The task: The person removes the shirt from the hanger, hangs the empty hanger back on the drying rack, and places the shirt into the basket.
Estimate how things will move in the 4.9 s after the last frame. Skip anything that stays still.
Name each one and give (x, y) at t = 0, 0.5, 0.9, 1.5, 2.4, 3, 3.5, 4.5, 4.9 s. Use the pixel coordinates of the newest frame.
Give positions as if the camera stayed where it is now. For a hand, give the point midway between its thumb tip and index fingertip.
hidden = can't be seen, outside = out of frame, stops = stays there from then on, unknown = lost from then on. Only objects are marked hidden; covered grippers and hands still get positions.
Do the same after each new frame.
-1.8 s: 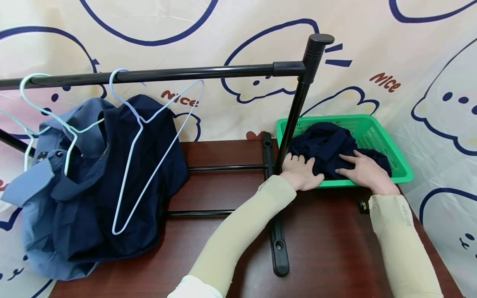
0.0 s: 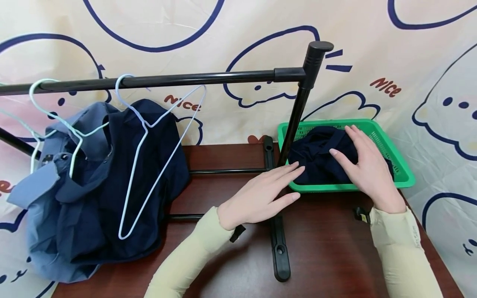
left hand: (296, 183) (269, 181) (252, 177) (225, 172) (185, 170) (151, 170) (143, 169) (99, 164) (62, 170)
right hand: (335, 139) (324, 142) (313, 148) (300, 153) (255, 100) (230, 85) (218, 77) stops

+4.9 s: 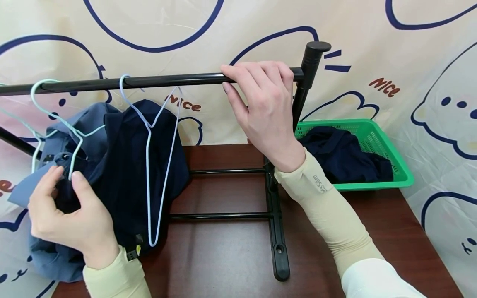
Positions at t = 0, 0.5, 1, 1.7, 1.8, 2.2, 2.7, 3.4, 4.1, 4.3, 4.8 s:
navy polo shirt: (133, 180) (134, 178) (136, 176) (138, 167) (135, 167) (137, 166) (137, 166) (161, 175) (181, 189) (186, 191) (195, 188)
mint green wire hanger: (81, 141) (86, 139) (90, 138) (89, 134) (86, 132) (92, 134) (93, 137) (119, 150) (157, 164) (162, 168) (179, 173)
left hand: (62, 169) (80, 166) (87, 168) (79, 166) (77, 165) (81, 168) (83, 170) (108, 180) (141, 185) (152, 189) (173, 196)

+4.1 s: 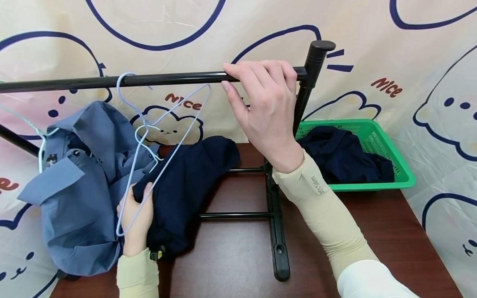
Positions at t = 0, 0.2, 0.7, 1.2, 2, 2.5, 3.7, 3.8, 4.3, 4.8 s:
navy polo shirt: (183, 189) (187, 191) (196, 187) (201, 186) (209, 194) (206, 201) (245, 219) (246, 220) (264, 221) (258, 220)
mint green wire hanger: (158, 163) (163, 167) (180, 172) (191, 170) (202, 172) (199, 184) (231, 200) (236, 201) (260, 193) (262, 196)
left hand: (141, 184) (152, 188) (173, 195) (174, 191) (181, 193) (170, 205) (201, 213) (205, 213) (222, 202) (231, 202)
right hand: (219, 72) (219, 72) (219, 72) (219, 72) (220, 75) (232, 141) (291, 211) (300, 212) (319, 210) (306, 211)

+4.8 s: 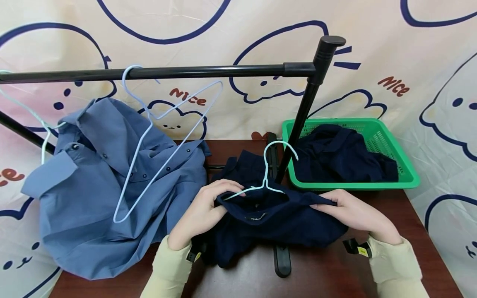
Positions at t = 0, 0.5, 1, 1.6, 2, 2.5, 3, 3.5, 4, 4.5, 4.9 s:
mint green wire hanger: (265, 193) (262, 193) (259, 188) (263, 189) (262, 188) (266, 188) (273, 191) (281, 196) (277, 197) (285, 190) (290, 187)
left hand: (234, 199) (235, 199) (226, 185) (223, 193) (227, 195) (231, 194) (237, 195) (245, 198) (240, 201) (221, 191) (209, 191)
right hand: (309, 209) (304, 206) (314, 197) (318, 196) (315, 195) (311, 196) (301, 196) (289, 191) (276, 193) (287, 189) (292, 180)

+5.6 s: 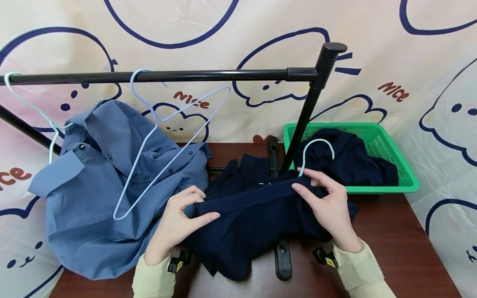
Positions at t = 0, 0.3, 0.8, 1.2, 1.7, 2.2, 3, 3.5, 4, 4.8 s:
navy polo shirt: (259, 217) (259, 217) (260, 215) (263, 215) (267, 216) (269, 214) (271, 211) (269, 217) (264, 220) (261, 222)
mint green wire hanger: (296, 184) (298, 182) (301, 179) (308, 175) (313, 171) (310, 173) (315, 173) (301, 178) (303, 177) (283, 180)
left hand: (205, 216) (208, 213) (208, 210) (207, 216) (219, 224) (238, 212) (234, 188) (245, 205) (219, 185) (216, 175)
right hand: (293, 179) (296, 177) (299, 174) (305, 170) (315, 163) (314, 165) (317, 166) (303, 176) (304, 175) (286, 180)

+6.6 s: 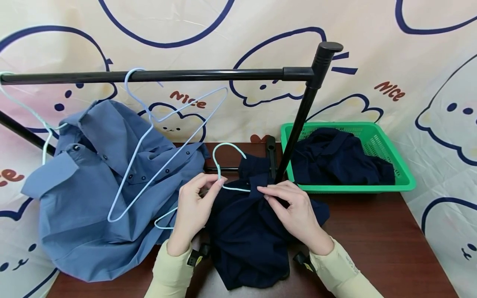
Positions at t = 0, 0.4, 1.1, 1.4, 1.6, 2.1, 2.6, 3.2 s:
mint green wire hanger: (221, 193) (212, 192) (198, 194) (192, 195) (189, 195) (166, 194) (150, 189) (147, 183)
left hand: (220, 181) (208, 179) (192, 180) (187, 181) (182, 181) (157, 182) (141, 176) (136, 173)
right hand: (257, 193) (261, 191) (265, 190) (266, 190) (267, 189) (270, 187) (270, 175) (263, 146)

